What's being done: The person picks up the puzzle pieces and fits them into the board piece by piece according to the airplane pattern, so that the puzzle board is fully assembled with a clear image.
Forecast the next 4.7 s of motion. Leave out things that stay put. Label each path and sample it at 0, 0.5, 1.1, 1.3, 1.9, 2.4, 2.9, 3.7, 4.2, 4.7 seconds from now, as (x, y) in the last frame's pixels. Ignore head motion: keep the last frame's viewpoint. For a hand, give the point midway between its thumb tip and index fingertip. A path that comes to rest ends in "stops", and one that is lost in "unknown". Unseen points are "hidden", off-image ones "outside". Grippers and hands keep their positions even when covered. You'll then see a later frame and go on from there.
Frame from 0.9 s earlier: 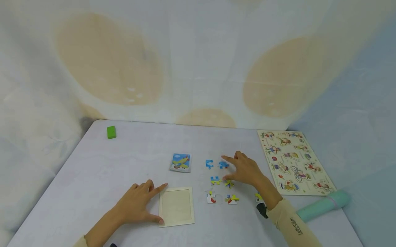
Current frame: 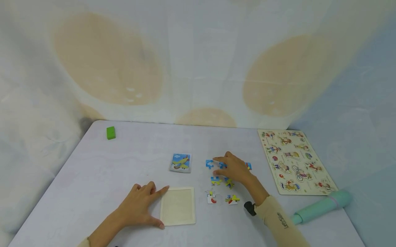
square wooden puzzle board: (178, 207) (183, 201) stops
blue corner puzzle piece with cloud: (210, 164) (210, 164) (209, 163) (209, 163) (205, 167) (188, 183) (181, 189) (176, 191) stops
left hand: (168, 206) (174, 201) stops
right hand: (214, 166) (211, 164) (210, 165) (210, 166) (206, 170) (188, 184) (180, 190) (177, 197) (177, 201) (185, 193)

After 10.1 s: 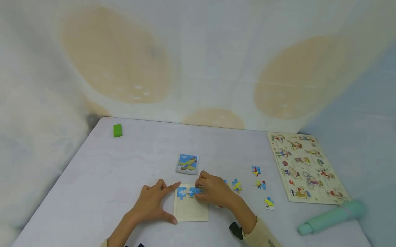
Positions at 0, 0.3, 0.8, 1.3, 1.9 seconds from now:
right hand: (196, 192) (194, 191) (193, 196) (192, 200) (216, 186)

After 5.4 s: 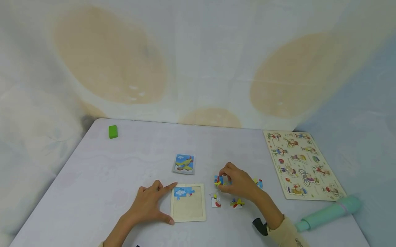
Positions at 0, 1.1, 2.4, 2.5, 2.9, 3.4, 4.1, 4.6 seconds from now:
puzzle piece with red airplane tail: (220, 180) (197, 191) stops
blue and yellow edge puzzle piece: hidden hidden hidden (220, 184) (220, 184) (220, 183) (215, 184) (195, 194)
right hand: (219, 183) (198, 193) (208, 193) (214, 190) (224, 185) (222, 184) (216, 187) (197, 196)

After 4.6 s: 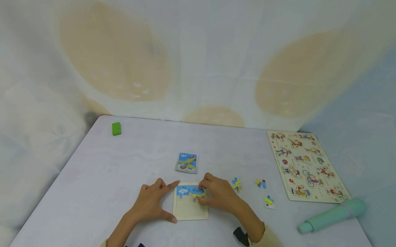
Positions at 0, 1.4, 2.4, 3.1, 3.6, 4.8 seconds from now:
blue and yellow edge puzzle piece: (198, 193) (182, 201) stops
right hand: (200, 195) (184, 211) (201, 199) (232, 185) (237, 185) (237, 186)

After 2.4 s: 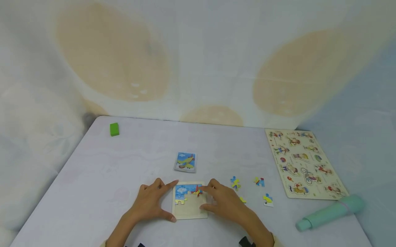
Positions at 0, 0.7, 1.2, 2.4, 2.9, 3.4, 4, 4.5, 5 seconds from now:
puzzle piece with yellow airplane body: (236, 183) (236, 183) (236, 182) (237, 183) (231, 183) (216, 187) (200, 194) (190, 198) (190, 198)
right hand: (200, 198) (231, 184) (235, 183) (236, 185) (229, 186) (214, 190) (199, 195) (189, 198) (188, 199)

